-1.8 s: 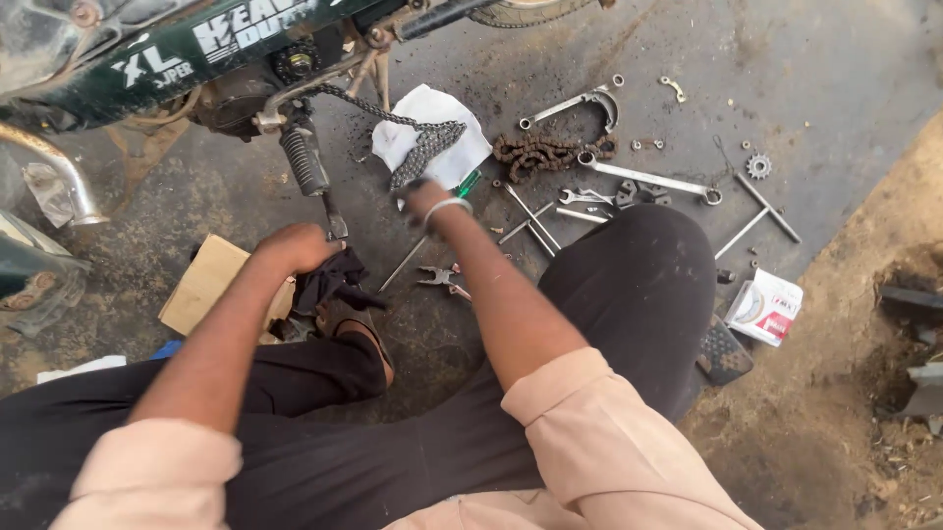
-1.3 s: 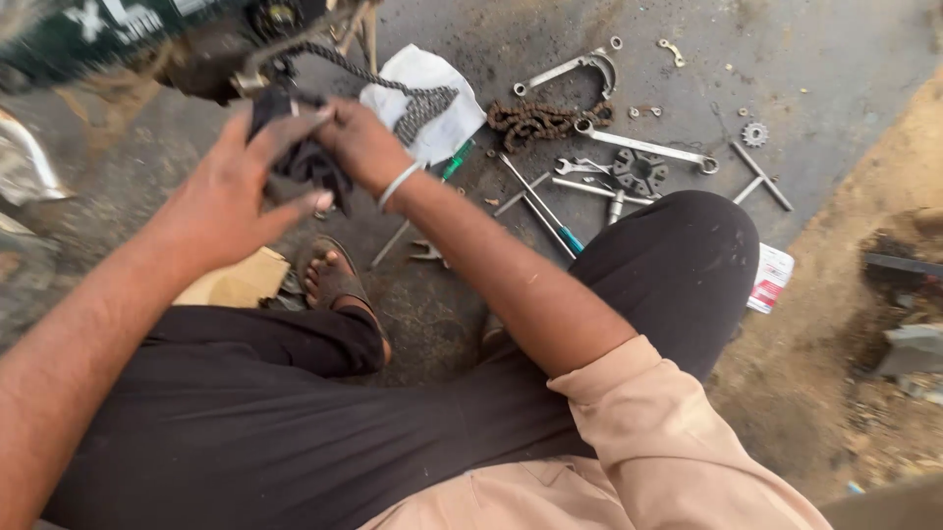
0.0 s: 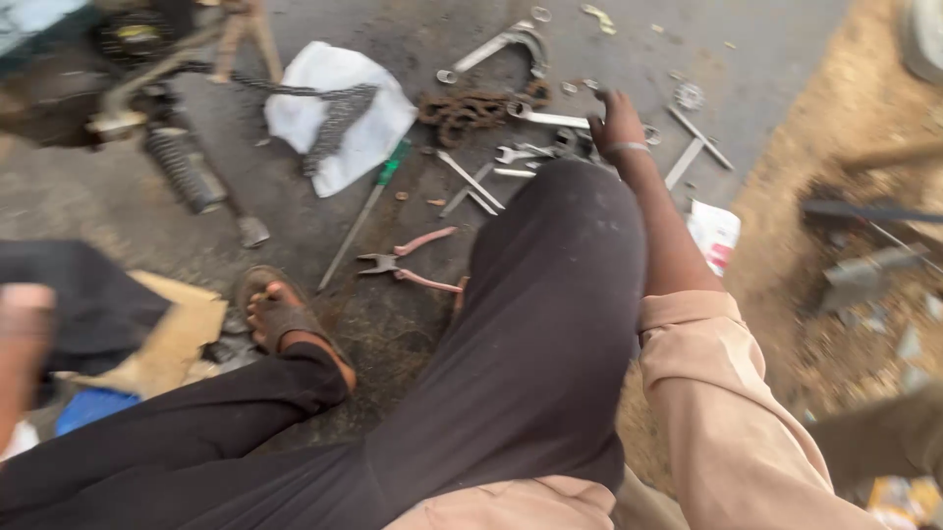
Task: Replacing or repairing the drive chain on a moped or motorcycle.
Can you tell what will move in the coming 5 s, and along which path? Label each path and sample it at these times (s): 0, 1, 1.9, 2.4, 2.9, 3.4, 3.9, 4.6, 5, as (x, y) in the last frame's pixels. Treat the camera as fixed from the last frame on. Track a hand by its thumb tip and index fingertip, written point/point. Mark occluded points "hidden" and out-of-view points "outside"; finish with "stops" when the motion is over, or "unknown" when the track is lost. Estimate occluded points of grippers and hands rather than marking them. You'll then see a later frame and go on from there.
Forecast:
black cloth rag: hidden (108, 387) (330, 129) (300, 68) (258, 60) (234, 48) (252, 61) (253, 56) (252, 64)
long ring spanner: (578, 122) (547, 44) outside outside outside outside outside outside outside
new grey drive chain: (337, 115) (337, 115) (265, 63) hidden hidden hidden hidden hidden hidden
right hand: (589, 118)/(598, 94) (551, 71)/(557, 66) outside outside outside outside outside outside outside

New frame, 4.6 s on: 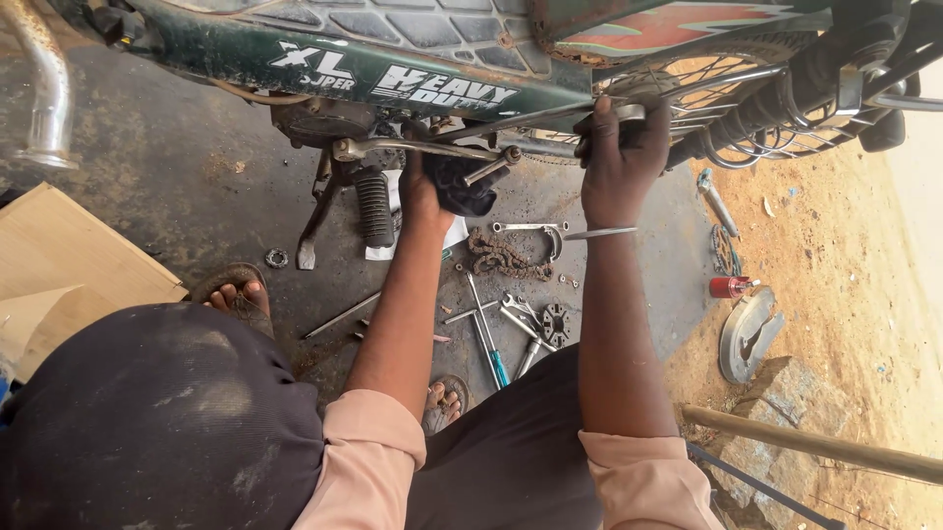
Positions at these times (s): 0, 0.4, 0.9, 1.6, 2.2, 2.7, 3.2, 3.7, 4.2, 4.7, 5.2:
black cloth rag: (464, 178) (455, 180) (456, 185) (457, 193) (460, 244) (329, 259) (360, 236) (355, 242) (348, 240) hidden hidden
long ring spanner: (533, 118) (430, 115) (394, 112) (341, 108) (340, 97) (339, 92) (365, 85) (367, 85) (373, 90) (375, 95) (408, 92)
left hand: (407, 138)/(433, 127) (397, 138)/(424, 130) (453, 148)/(435, 116) (401, 134)/(436, 114) (412, 195)/(436, 199) (284, 163)/(301, 181) (343, 190)/(292, 164) (336, 192)/(286, 155) (341, 193)/(288, 150) (344, 193)/(292, 146) (359, 198)/(305, 153)
right hand: (605, 102)/(619, 107) (480, 81)/(526, 74) (229, 88)/(254, 25) (345, 96)/(373, 72) (349, 113)/(320, 86) (212, 79)/(222, 58) (208, 43)/(225, 43) (247, 44)/(257, 40) (251, 40)/(267, 42) (269, 47)/(250, 10) (321, 57)/(355, 68)

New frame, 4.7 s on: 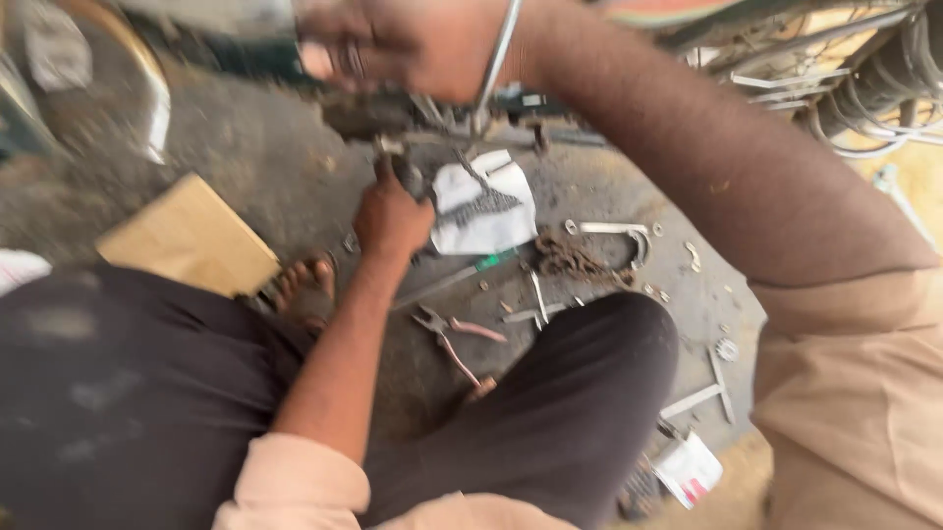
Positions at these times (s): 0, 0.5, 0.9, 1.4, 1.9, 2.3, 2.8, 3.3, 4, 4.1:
black cloth rag: hidden hidden hidden hidden (418, 254) (416, 255) (420, 234) (423, 229) stops
long ring spanner: (424, 107) (444, 106) (379, 105) (298, 103) (513, 336) (441, 346) (408, 365) stops
new grey drive chain: (482, 202) (482, 202) (482, 202) (482, 202) (482, 202) (482, 202) (482, 202) (449, 220) stops
left hand: (425, 199)/(382, 153) (437, 204)/(393, 160) (434, 208)/(385, 162) (413, 200)/(372, 155) (409, 202)/(367, 161) (410, 203)/(369, 179) stops
right hand: (330, 67)/(322, 34) (361, 75)/(405, 82) (372, 109)/(392, 88) (272, 134)/(291, 101) (713, 267)/(603, 261) (492, 270)/(479, 280) (463, 151)/(457, 149) (448, 109)/(437, 124) stops

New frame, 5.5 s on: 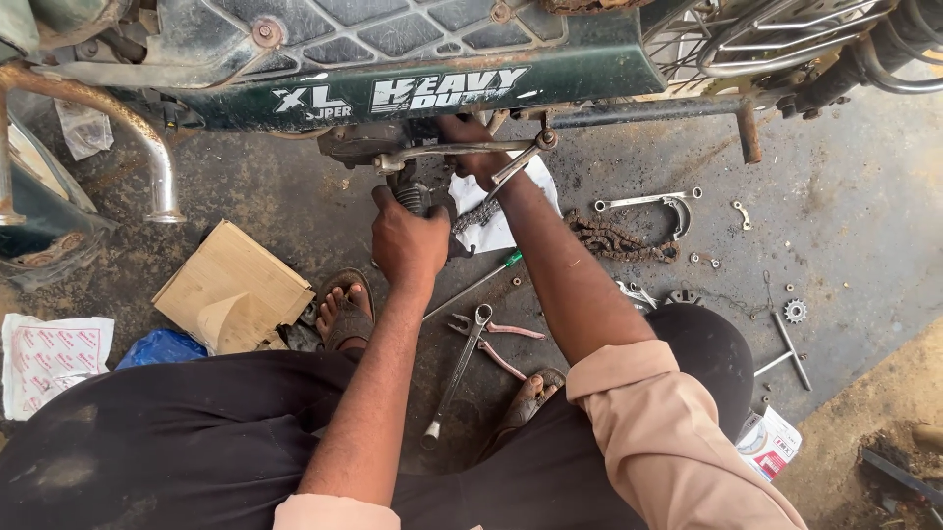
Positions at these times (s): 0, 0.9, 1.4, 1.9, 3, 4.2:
black cloth rag: (445, 215) (452, 237) stops
new grey drive chain: (477, 212) (512, 192) (517, 196) (520, 195) (518, 192) (480, 224)
right hand: (436, 111)/(434, 127) (426, 116)/(449, 110) (461, 114)/(449, 126) (441, 125)/(448, 131) (433, 128)/(443, 122) (501, 97)/(493, 107)

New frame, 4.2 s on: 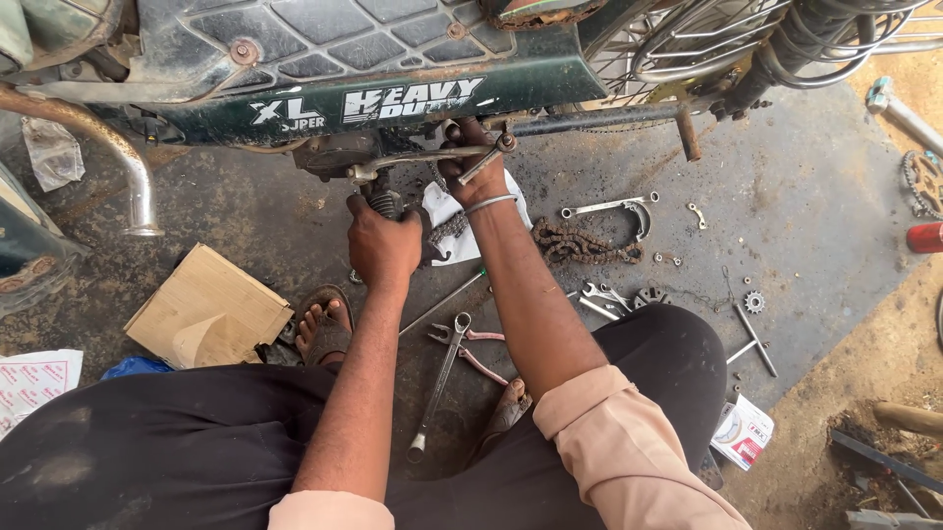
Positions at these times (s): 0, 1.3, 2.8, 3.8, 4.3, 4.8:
black cloth rag: (429, 240) (361, 263) hidden (442, 167) (428, 219) (446, 203)
new grey drive chain: (449, 225) (463, 213) (430, 230) (422, 236) (421, 242) (426, 234)
left hand: (409, 216)/(368, 205) (435, 210)/(395, 190) (463, 156)/(461, 149) (471, 136)/(471, 133) (446, 168)/(441, 179) (465, 153)/(463, 154)
right hand: (465, 109)/(459, 119) (481, 114)/(479, 127) (506, 117)/(510, 137) (512, 133)/(511, 130) (522, 131)/(525, 126) (526, 124)/(525, 120)

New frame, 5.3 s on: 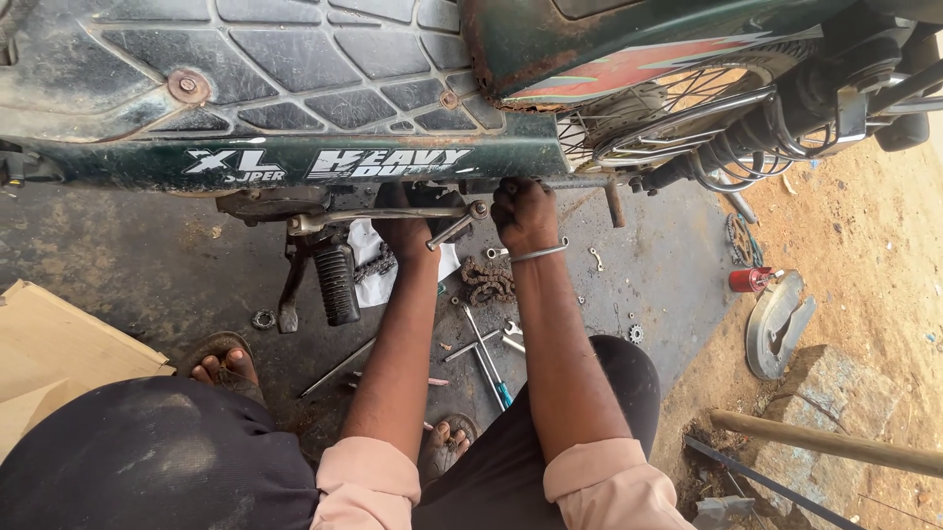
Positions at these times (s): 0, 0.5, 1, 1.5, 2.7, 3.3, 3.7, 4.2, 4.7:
black cloth rag: (396, 234) (402, 237) (430, 234) (456, 231) hidden (503, 237) (473, 255) (502, 262) hidden
new grey drive chain: (376, 264) (362, 263) (375, 254) (374, 250) (381, 245) (390, 245) (406, 220) (455, 232) (461, 178)
left hand: (393, 179)/(401, 175) (393, 196)/(367, 189) (436, 199)/(428, 195) (439, 185)/(435, 195) (495, 193)/(479, 195) (502, 198)/(474, 191) (477, 215)/(446, 194) (573, 245)/(564, 239) (607, 143)/(603, 134)
right hand: (513, 171)/(516, 176) (550, 145)/(544, 145) (562, 131)/(557, 124) (564, 130)/(556, 131) (534, 134)/(527, 137) (604, 132)/(601, 143) (635, 139)/(624, 153) (648, 138)/(637, 146) (639, 139)/(635, 145)

